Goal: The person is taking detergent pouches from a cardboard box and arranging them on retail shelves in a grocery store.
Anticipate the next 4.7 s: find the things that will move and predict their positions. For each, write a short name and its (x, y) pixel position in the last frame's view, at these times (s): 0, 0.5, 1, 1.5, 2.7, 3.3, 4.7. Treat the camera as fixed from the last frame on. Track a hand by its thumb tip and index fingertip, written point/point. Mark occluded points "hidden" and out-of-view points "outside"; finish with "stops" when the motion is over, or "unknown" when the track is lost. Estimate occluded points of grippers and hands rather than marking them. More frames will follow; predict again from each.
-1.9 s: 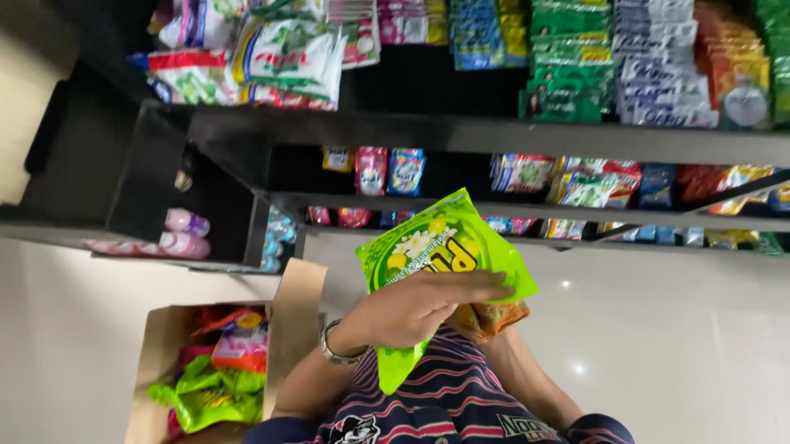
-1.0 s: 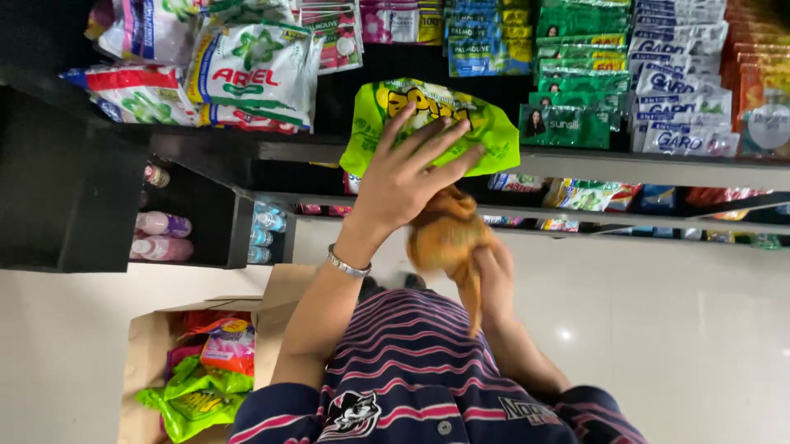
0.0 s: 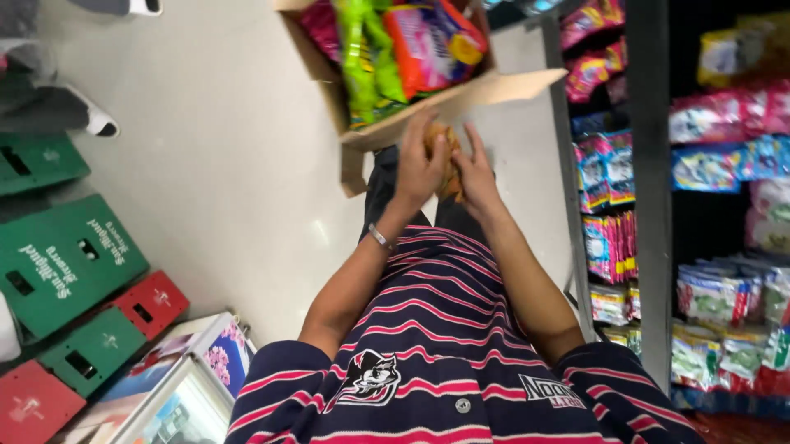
green Pride detergent pouch: (358, 62) (373, 33) (344, 37) (263, 70) (112, 379) (98, 426) (103, 304)
orange-brown cleaning cloth: (444, 160) (397, 114) (424, 76) (231, 70) (192, 292) hidden (169, 365)
left hand: (437, 135)/(433, 111) (395, 25)/(361, 5) (318, 29)/(333, 16) (245, 119)/(248, 80) (93, 420)/(89, 378) outside/(40, 431) (147, 374)/(133, 327)
right hand: (458, 148)/(458, 126) (402, 94)/(405, 80) (425, 64)/(430, 47) (235, 115)/(178, 63) (205, 320)/(190, 294) (215, 283)/(184, 297) (196, 366)/(151, 378)

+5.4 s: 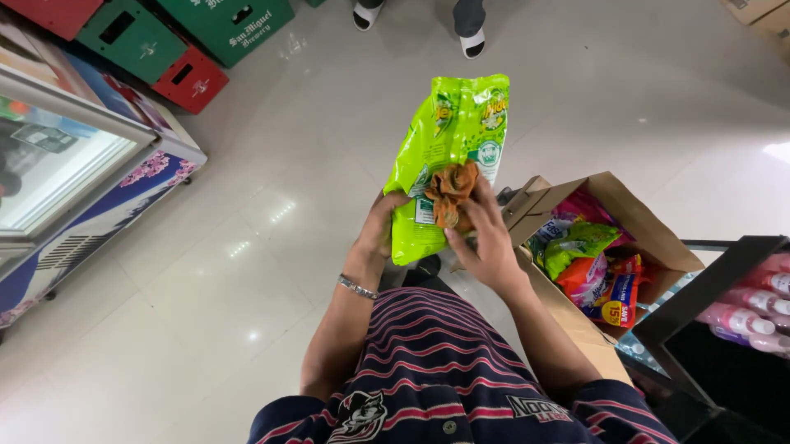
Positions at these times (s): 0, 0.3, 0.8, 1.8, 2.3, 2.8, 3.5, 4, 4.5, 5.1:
green Pride detergent pouch: (447, 160) (448, 183) (460, 210) (424, 213) (384, 185) (354, 307) outside outside outside outside
orange-brown cleaning cloth: (453, 195) (494, 168) (532, 164) (539, 186) (357, 218) (431, 311) (343, 402) (390, 412) (361, 371) outside
left hand: (404, 197)/(417, 174) (394, 204)/(419, 196) (401, 232)/(435, 203) (386, 223)/(424, 213) (326, 213)/(376, 175) (322, 280)/(397, 269) (329, 393)/(386, 427) (440, 388)/outside outside outside
right hand: (448, 228)/(457, 194) (478, 194)/(494, 163) (533, 173)/(544, 164) (522, 219)/(586, 187) (315, 237)/(345, 201) (395, 308)/(429, 288) (328, 397)/(337, 387) (368, 400)/(391, 412) (371, 407)/(392, 396) outside

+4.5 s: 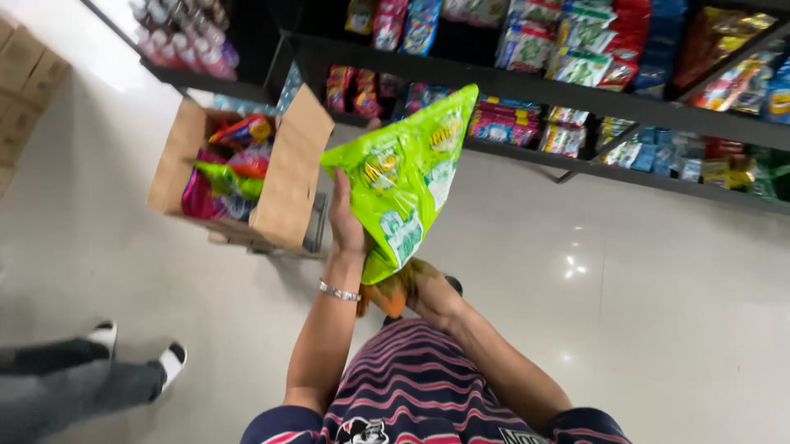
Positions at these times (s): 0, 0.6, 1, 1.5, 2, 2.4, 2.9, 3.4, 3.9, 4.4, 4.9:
green Pride detergent pouch: (401, 173) (476, 100) (477, 16) outside outside outside outside hidden hidden hidden hidden
green Pride detergent pouch: (231, 180) (231, 180) (231, 180) (231, 180) (231, 180) (231, 180) (231, 180) (231, 180) (231, 180) (269, 209) (173, 175)
orange-brown cleaning cloth: (389, 291) (525, 155) (514, 74) outside outside outside outside (273, 157) (244, 148) (246, 166) (215, 188)
left hand: (332, 165)/(369, 130) (407, 29)/(468, 36) (431, 4)/outside outside outside outside (323, 19)/(316, 22) (255, 177)/(252, 172) (211, 187)/(218, 196) (229, 191)/(231, 196) (178, 182)/(187, 191)
right hand: (407, 263)/(389, 254) (518, 129)/(516, 119) (532, 32)/(528, 25) outside outside outside (331, 1)/outside (278, 156)/(261, 150) (246, 145)/(239, 141) (246, 164)/(240, 162) (220, 196)/(214, 194)

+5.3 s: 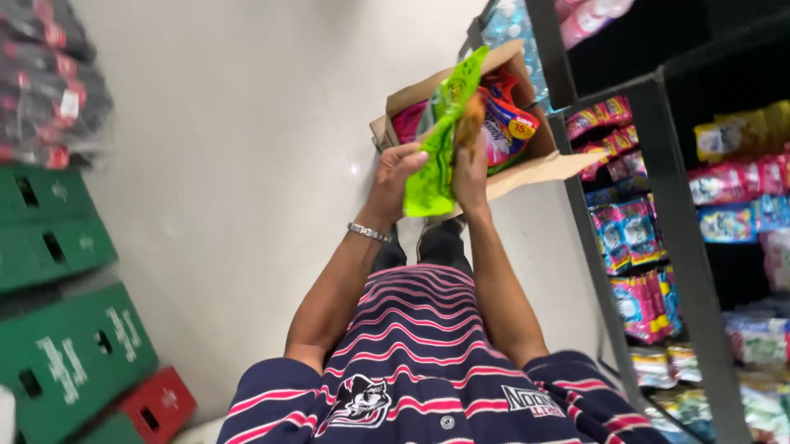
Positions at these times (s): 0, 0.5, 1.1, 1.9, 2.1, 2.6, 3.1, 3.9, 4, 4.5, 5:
green Pride detergent pouch: (444, 136) (531, 198) (673, 382) (770, 442) (751, 397) (728, 361) outside outside outside outside outside
orange-brown cleaning cloth: (470, 123) (591, 208) (628, 424) outside outside outside outside outside outside outside outside
left hand: (426, 162)/(438, 165) (500, 232)/(512, 235) (655, 360)/(689, 352) outside (733, 394)/(736, 409) (731, 341)/(729, 348) (728, 440)/(759, 431) outside outside outside outside
right hand: (466, 147)/(463, 129) (541, 203)/(564, 164) (630, 377)/(615, 328) outside outside outside outside outside outside outside outside

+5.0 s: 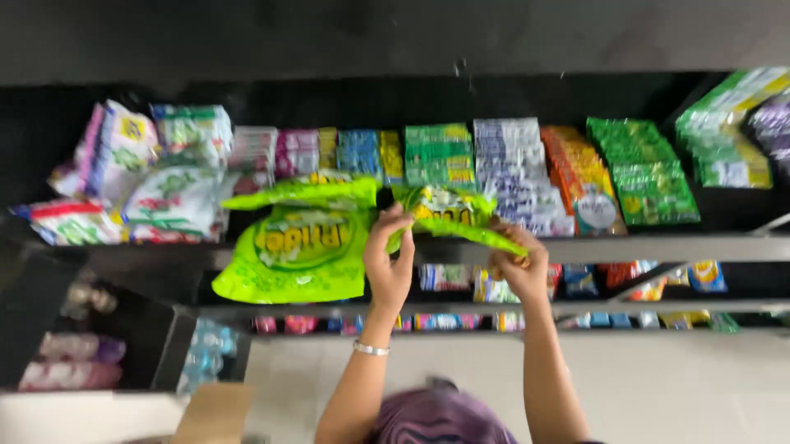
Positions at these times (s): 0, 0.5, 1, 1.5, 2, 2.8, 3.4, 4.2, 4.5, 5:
green Pride detergent pouch: (454, 218) (423, 233) stops
orange-brown cleaning cloth: (509, 247) (498, 268) outside outside outside outside outside outside outside hidden
left hand: (411, 227)/(403, 209) (414, 302)/(406, 286) outside outside outside outside outside (324, 412)/(319, 393) (329, 325)/(325, 312) (309, 273)/(301, 250)
right hand: (496, 243)/(501, 238) (509, 305)/(510, 240) outside outside outside outside outside (402, 391)/(405, 371) (410, 298)/(425, 273) (401, 255)/(427, 247)

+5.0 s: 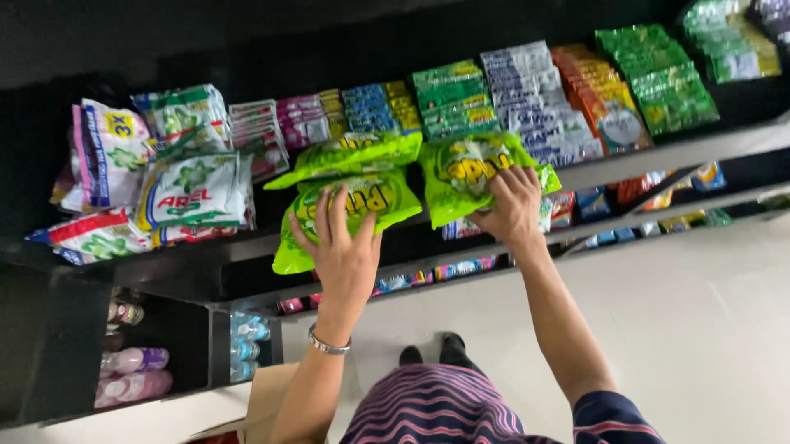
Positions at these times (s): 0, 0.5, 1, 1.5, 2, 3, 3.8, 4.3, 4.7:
green Pride detergent pouch: (352, 150) (355, 151) (354, 159) (383, 217) (654, 332) outside outside outside outside
green Pride detergent pouch: (348, 212) (343, 194) (336, 197) (475, 312) outside outside outside outside outside
green Pride detergent pouch: (481, 173) (474, 163) (479, 158) (576, 273) outside outside outside outside outside
left hand: (381, 235)/(372, 213) (390, 187)/(380, 173) (382, 198)/(382, 193) (481, 268)/(480, 261) (714, 440)/(728, 421) outside outside outside outside
right hand: (461, 201)/(491, 187) (453, 187)/(483, 179) (464, 169)/(493, 168) (559, 239)/(621, 259) (789, 426)/outside outside outside outside outside

